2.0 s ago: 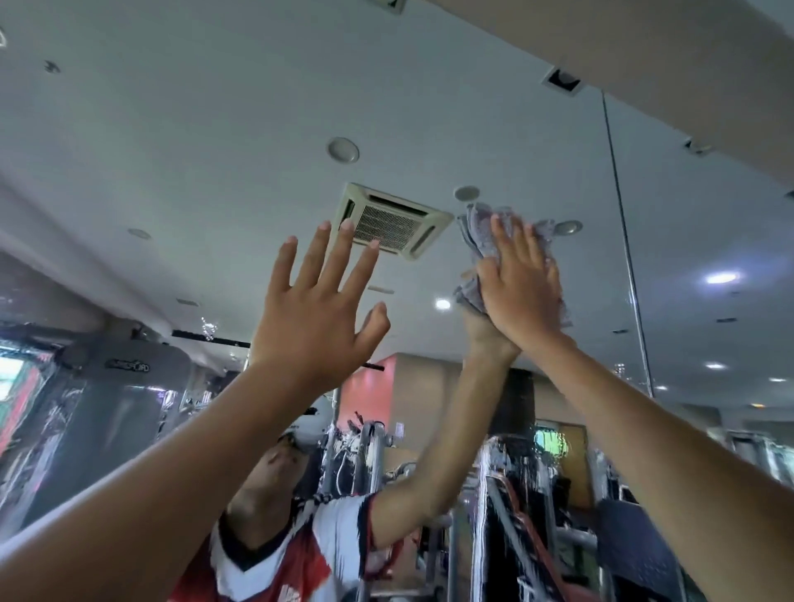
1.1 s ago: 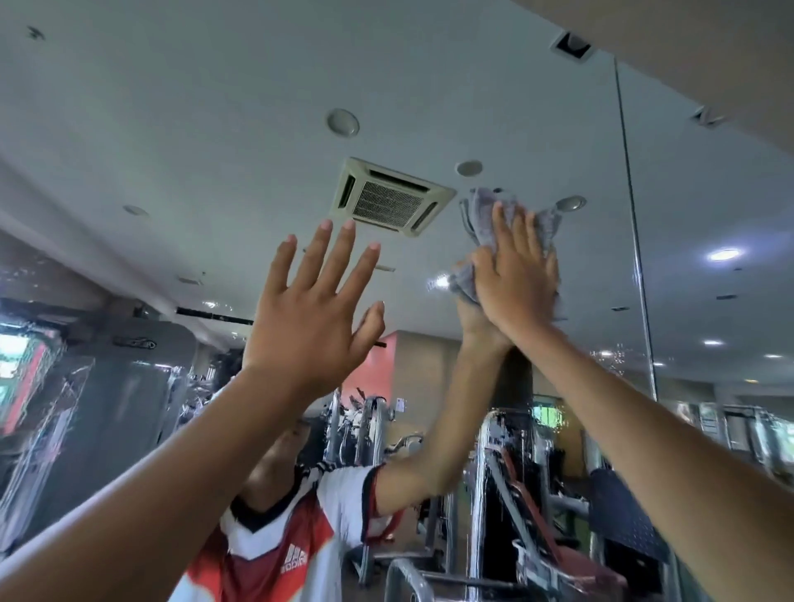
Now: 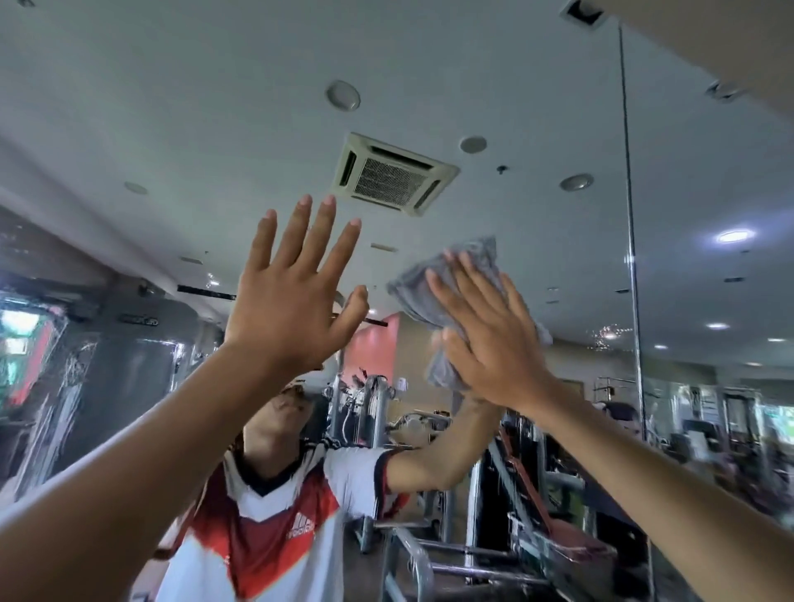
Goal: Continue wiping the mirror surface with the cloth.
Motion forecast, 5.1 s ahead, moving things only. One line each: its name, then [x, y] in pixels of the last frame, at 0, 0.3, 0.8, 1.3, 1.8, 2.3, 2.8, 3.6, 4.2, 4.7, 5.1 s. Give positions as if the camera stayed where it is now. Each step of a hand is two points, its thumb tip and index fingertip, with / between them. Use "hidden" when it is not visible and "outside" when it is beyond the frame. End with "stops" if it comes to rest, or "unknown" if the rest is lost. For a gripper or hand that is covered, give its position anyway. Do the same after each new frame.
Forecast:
gray cleaning cloth: [459, 305] [494, 265] [467, 293] [448, 336] [466, 382] [479, 370] [502, 362] [488, 415] [481, 384] [477, 402] [491, 441]
left hand: [361, 285]/[348, 215] [361, 281]/[346, 216] [359, 318]/[337, 252] [358, 325]/[340, 255] [356, 330]/[339, 258] [343, 395]/[337, 317] [343, 399]/[337, 321] [337, 399]/[332, 327] [335, 398]/[331, 327] [327, 432]/[322, 358] [324, 431]/[320, 359]
right hand: [439, 319]/[434, 267] [472, 257]/[490, 213] [438, 291]/[451, 240] [422, 348]/[424, 294] [457, 402]/[448, 348] [470, 377]/[463, 327] [490, 363]/[495, 315] [467, 424]/[472, 365] [450, 380]/[478, 334] [448, 404]/[471, 353] [473, 444]/[491, 388]

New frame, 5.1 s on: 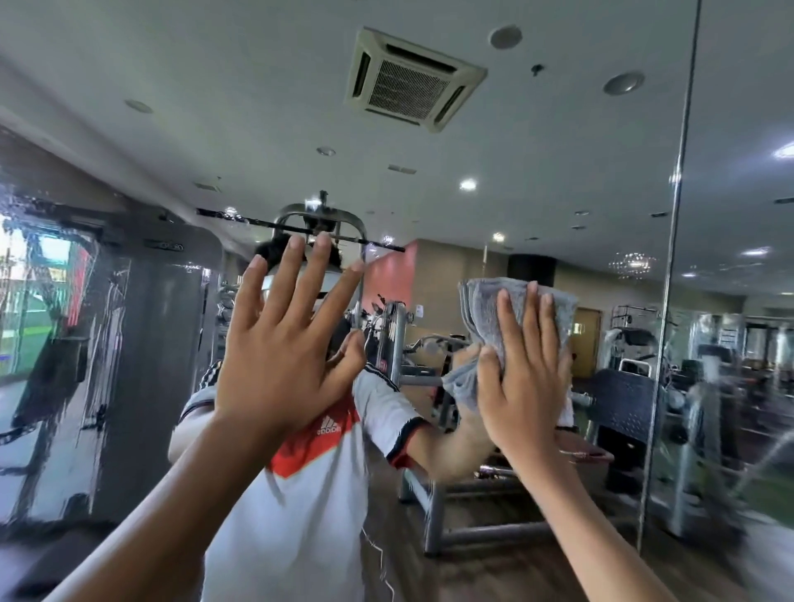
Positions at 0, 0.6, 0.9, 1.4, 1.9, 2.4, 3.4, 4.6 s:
gray cleaning cloth: [511, 338] [489, 365] [528, 357] [539, 383] [542, 404] [536, 427] [505, 467] outside
left hand: [353, 323]/[347, 257] [349, 326]/[348, 258] [352, 343]/[343, 274] [340, 381]/[337, 314] [340, 384]/[340, 315] [337, 418]/[328, 352] [313, 523]/[311, 459] [309, 536]/[305, 474]
right hand: [493, 340]/[514, 289] [462, 370]/[478, 319] [507, 361]/[524, 307] [525, 390]/[545, 336] [523, 410]/[553, 364] [515, 432]/[544, 385] [480, 465]/[515, 421] outside/[485, 574]

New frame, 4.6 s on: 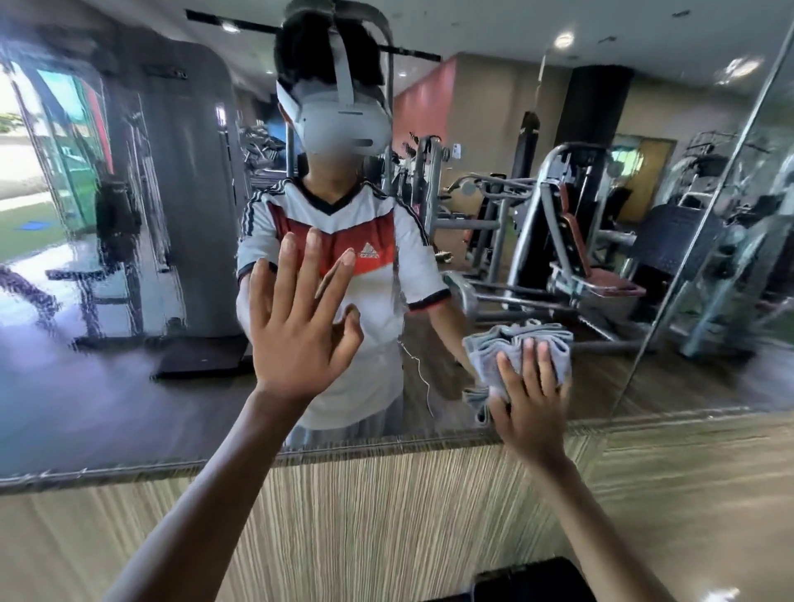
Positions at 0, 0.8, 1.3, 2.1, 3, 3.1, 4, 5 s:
gray cleaning cloth: [516, 362] [491, 342] [466, 381] [534, 263] [576, 131] [558, 64] outside outside
left hand: [351, 301]/[340, 247] [353, 339]/[341, 293] [356, 345]/[342, 297] [334, 288]/[318, 237] [302, 106]/[286, 38] [304, 60]/outside outside outside
right hand: [496, 377]/[504, 337] [467, 357]/[492, 315] [450, 402]/[447, 364] [510, 262]/[550, 220] [554, 136]/[602, 79] [530, 67]/[582, 2] outside outside

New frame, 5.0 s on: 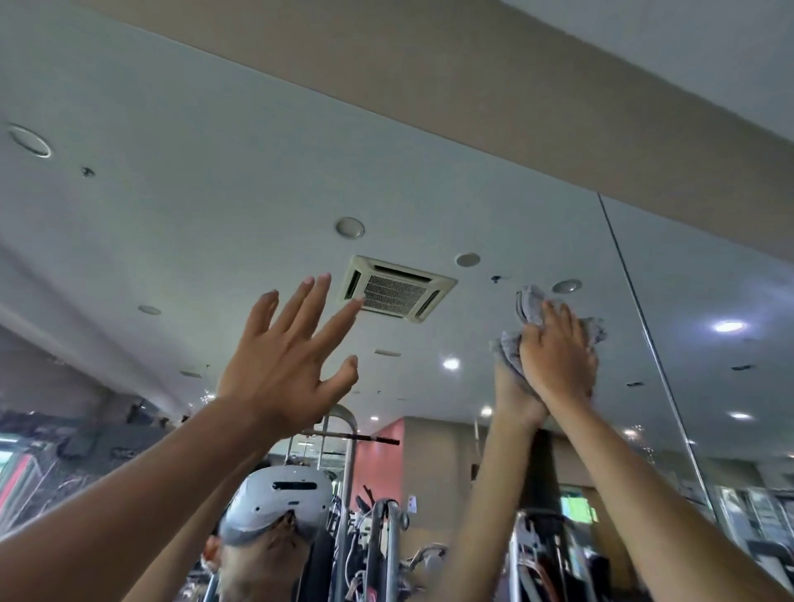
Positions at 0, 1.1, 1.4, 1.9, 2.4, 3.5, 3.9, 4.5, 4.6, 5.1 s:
gray cleaning cloth: [543, 338] [416, 315] [464, 343] [465, 368] [451, 385] outside outside outside outside outside
left hand: [348, 357]/[349, 299] [277, 395]/[276, 335] [269, 418]/[269, 353] [258, 451]/[257, 375] [265, 474]/[256, 388] outside/[215, 552] outside/[206, 567] outside/[200, 585] outside/[200, 583] outside
right hand: [536, 325]/[550, 298] [395, 312]/[404, 269] [457, 341]/[457, 296] [455, 366]/[458, 316] [431, 384]/[449, 334] outside outside/[364, 570] outside outside/[495, 570] outside/[512, 580]

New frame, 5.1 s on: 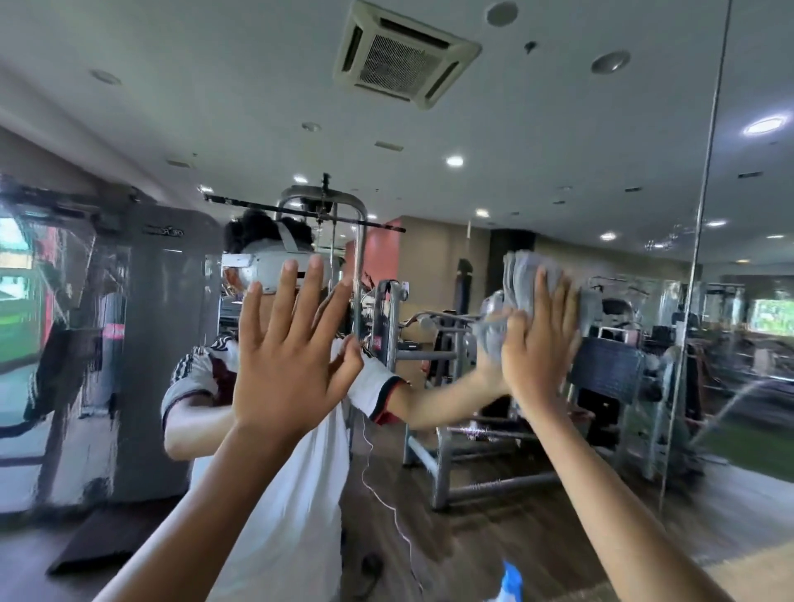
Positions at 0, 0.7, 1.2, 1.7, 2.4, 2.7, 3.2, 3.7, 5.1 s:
gray cleaning cloth: [533, 308] [470, 387] [450, 428] [460, 447] [524, 494] [442, 567] [448, 592] [465, 578] [432, 397]
left hand: [350, 332]/[336, 274] [332, 392]/[324, 335] [318, 433]/[312, 377] [310, 467]/[302, 412] [328, 507]/[320, 450] [321, 528]/[320, 471] [325, 531]/[320, 473] [327, 534]/[322, 477] [319, 394]/[305, 345]
right hand: [525, 310]/[546, 272] [448, 396]/[460, 350] [436, 441]/[442, 392] [444, 464]/[448, 415] [509, 501]/[540, 469] [428, 583]/[426, 531] outside/[430, 557] [451, 596]/[452, 545] [421, 410]/[423, 362]

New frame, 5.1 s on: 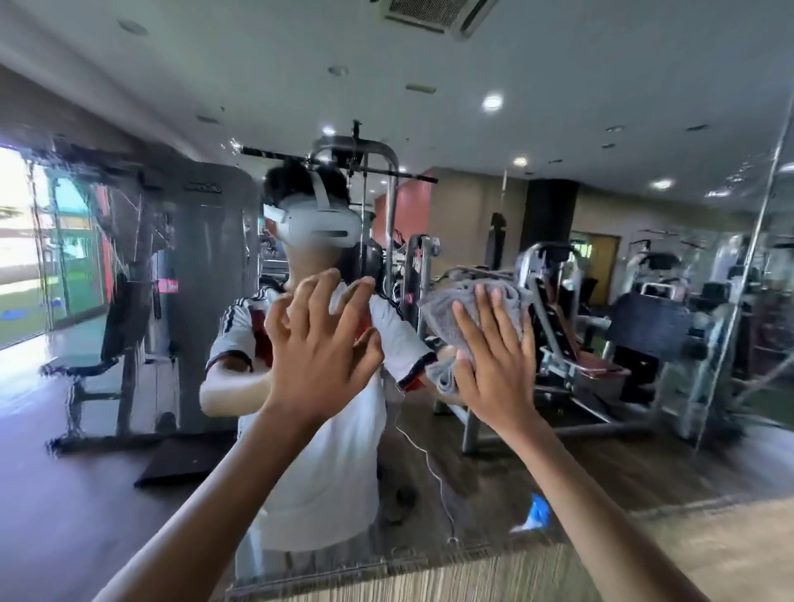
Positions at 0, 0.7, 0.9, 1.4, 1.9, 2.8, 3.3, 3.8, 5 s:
gray cleaning cloth: [474, 328] [549, 213] [494, 186] [499, 97] [488, 60] outside outside outside [477, 52]
left hand: [368, 322]/[353, 277] [359, 221]/[346, 166] [372, 186]/[347, 128] [377, 106]/[356, 26] [385, 28]/outside outside outside [332, 8]/outside [252, 81]/outside
right hand: [463, 341]/[466, 294] [534, 212]/[555, 168] [478, 190]/[490, 140] [484, 102]/[497, 45] [478, 70]/[480, 1] outside outside outside [466, 56]/outside

